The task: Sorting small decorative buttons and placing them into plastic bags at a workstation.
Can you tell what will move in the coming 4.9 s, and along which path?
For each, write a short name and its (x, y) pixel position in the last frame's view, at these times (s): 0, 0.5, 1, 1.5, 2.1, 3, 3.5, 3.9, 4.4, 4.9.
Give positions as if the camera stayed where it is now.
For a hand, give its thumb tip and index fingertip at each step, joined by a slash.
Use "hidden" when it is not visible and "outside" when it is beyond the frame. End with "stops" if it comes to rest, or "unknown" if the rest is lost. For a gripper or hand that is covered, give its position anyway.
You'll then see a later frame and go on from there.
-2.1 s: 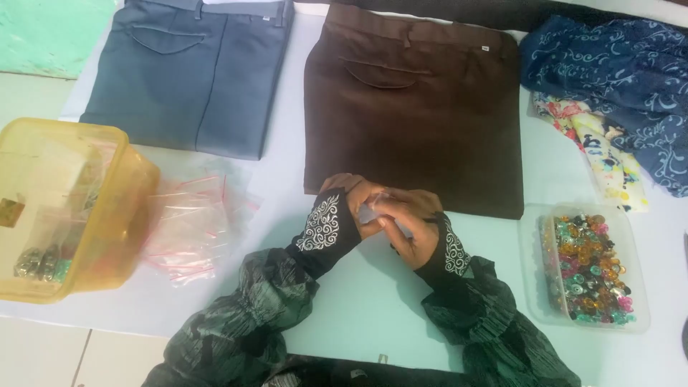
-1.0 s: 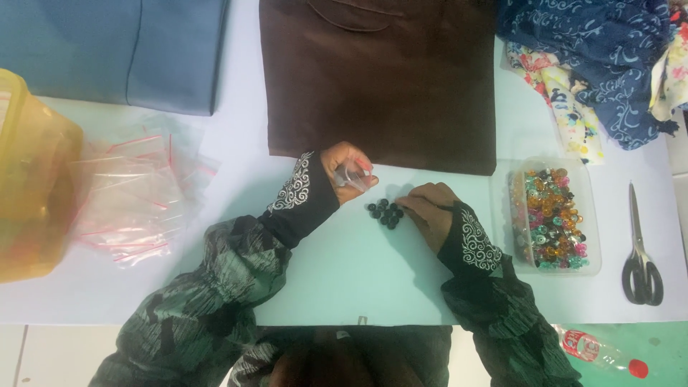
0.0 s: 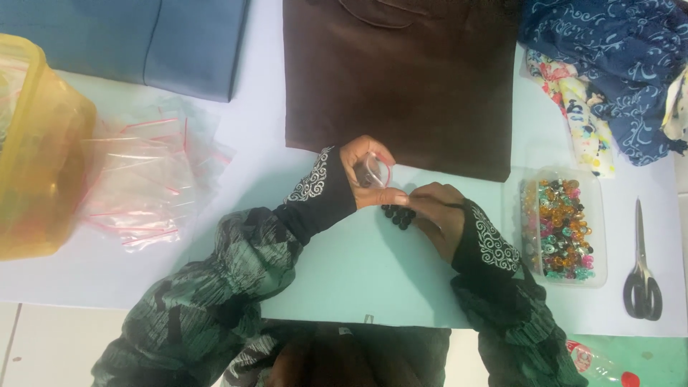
small clear zip bag: (373, 171) (370, 180) (375, 185) (372, 179) (373, 181) (367, 176) (366, 170) (368, 171) (371, 175) (371, 177)
left hand: (405, 198)/(392, 161) (399, 192)/(392, 173) (397, 197)/(391, 178) (397, 190)/(389, 172) (395, 193)/(387, 175) (399, 192)/(391, 170) (395, 176)/(386, 165) stops
right hand: (413, 216)/(403, 207) (408, 215)/(400, 213) (391, 180)/(384, 175) (397, 205)/(387, 200) (411, 181)/(408, 172) (380, 187)/(370, 180) (383, 217)/(373, 206) (402, 194)/(394, 190) (390, 169)/(386, 162) (404, 217)/(396, 211)

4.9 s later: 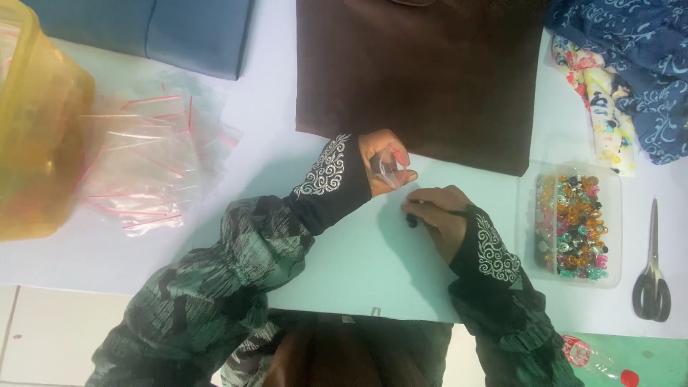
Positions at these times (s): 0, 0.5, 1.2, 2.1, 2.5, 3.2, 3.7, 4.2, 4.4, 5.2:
small clear zip bag: (387, 168) (389, 174) (390, 170) (380, 165) (418, 146) (427, 151) (421, 146) (405, 165) (404, 168) (399, 151)
bunch of small black buttons: (412, 219) (412, 219) hidden (376, 165) (427, 165) (457, 171) (451, 169) (426, 179) (424, 182) (413, 172)
left hand: (410, 172)/(402, 160) (406, 185)/(403, 170) (405, 188)/(407, 163) (399, 184)/(397, 151) (415, 185)/(417, 150) (432, 174)/(433, 160) (423, 171)/(415, 151) (412, 150)/(407, 145) (408, 147)/(405, 146) (389, 126)/(390, 129)
right hand: (418, 210)/(410, 203) (425, 176)/(426, 164) (416, 221)/(406, 216) (388, 184)/(398, 172) (459, 131)/(466, 119) (450, 134)/(447, 140) (429, 146)/(428, 144) (423, 150)/(417, 158) (426, 149)/(419, 160) (406, 166)/(406, 170)

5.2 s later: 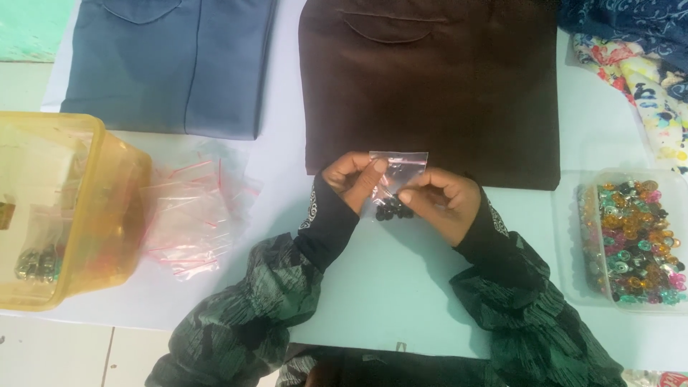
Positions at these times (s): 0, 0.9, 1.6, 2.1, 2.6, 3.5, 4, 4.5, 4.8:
small clear zip bag: (397, 185) (432, 141) (405, 143) (420, 168) (400, 190) (398, 191) (399, 192) (405, 180) (404, 170)
bunch of small black buttons: (392, 210) (423, 164) (406, 171) (410, 194) (399, 205) (395, 205) stops
left hand: (385, 162)/(388, 164) (402, 182)/(386, 150) (399, 177)/(399, 155) (416, 195)/(408, 169) (408, 186)/(405, 178) (396, 174)/(406, 173) (393, 175)/(403, 172) (397, 177)/(400, 169) (388, 182)/(394, 172)
right hand: (403, 199)/(407, 202) (425, 178)/(431, 162) (412, 181)/(423, 159) (431, 169)/(431, 162) (416, 180)/(411, 178) (423, 177)/(409, 182) (418, 178)/(409, 179) (408, 181)/(410, 173) (415, 170)/(415, 166)

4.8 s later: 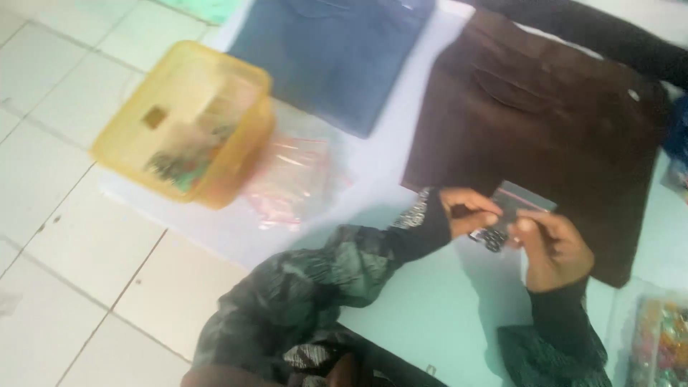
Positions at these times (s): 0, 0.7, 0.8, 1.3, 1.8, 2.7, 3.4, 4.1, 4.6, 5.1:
small clear zip bag: (511, 215) (254, 145) (200, 132) hidden hidden hidden hidden hidden hidden hidden
bunch of small black buttons: (489, 238) (248, 171) (197, 159) hidden hidden hidden hidden hidden hidden hidden
left hand: (495, 219)/(501, 213) (237, 149)/(246, 132) (177, 125)/(178, 98) (196, 138)/(192, 111) (429, 280)/(442, 265) outside (632, 372)/(627, 365) (645, 328)/(651, 327) outside outside
right hand: (523, 219)/(520, 216) (276, 146)/(287, 140) (220, 131)/(235, 126) (278, 152)/(274, 133) (434, 334)/(437, 329) outside outside (686, 367)/(683, 355) (641, 351)/(643, 339) outside

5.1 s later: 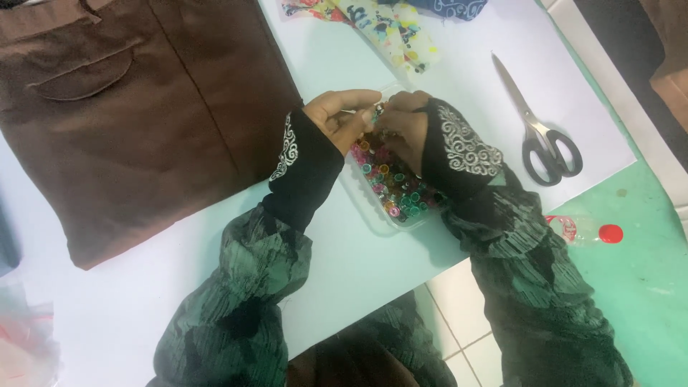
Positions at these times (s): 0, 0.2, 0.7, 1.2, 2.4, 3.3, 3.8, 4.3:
left hand: (368, 109)/(375, 93) (367, 115)/(373, 95) (372, 149)/(377, 127) (399, 149)/(402, 115) (403, 123)/(415, 109) (410, 137)/(415, 126) (420, 137)/(425, 127) (401, 132)/(405, 119)
right hand: (379, 134)/(375, 123) (390, 151)/(381, 144) (438, 124)/(431, 108) (450, 153)/(441, 139) (418, 155)/(412, 150) (431, 159)/(424, 154) (431, 154)/(429, 147) (409, 158)/(406, 152)

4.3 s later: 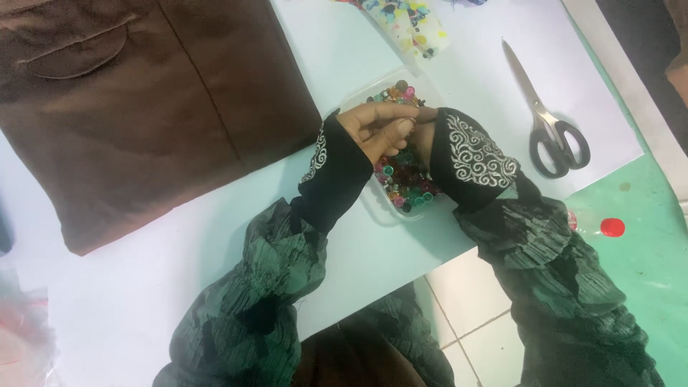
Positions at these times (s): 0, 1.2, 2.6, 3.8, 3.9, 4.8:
round silver button: hidden hidden hidden (183, 253) (193, 255) (198, 261)
left hand: (408, 120)/(412, 106) (202, 238)/(211, 234) (200, 252)/(200, 250) (191, 256)/(190, 251) (202, 261)/(198, 255) (196, 243)/(189, 240)
right hand: (414, 147)/(410, 141) (236, 243)/(228, 246) (238, 233)/(235, 229) (235, 219)/(233, 215) (236, 218)/(235, 213) (234, 237)/(231, 233)

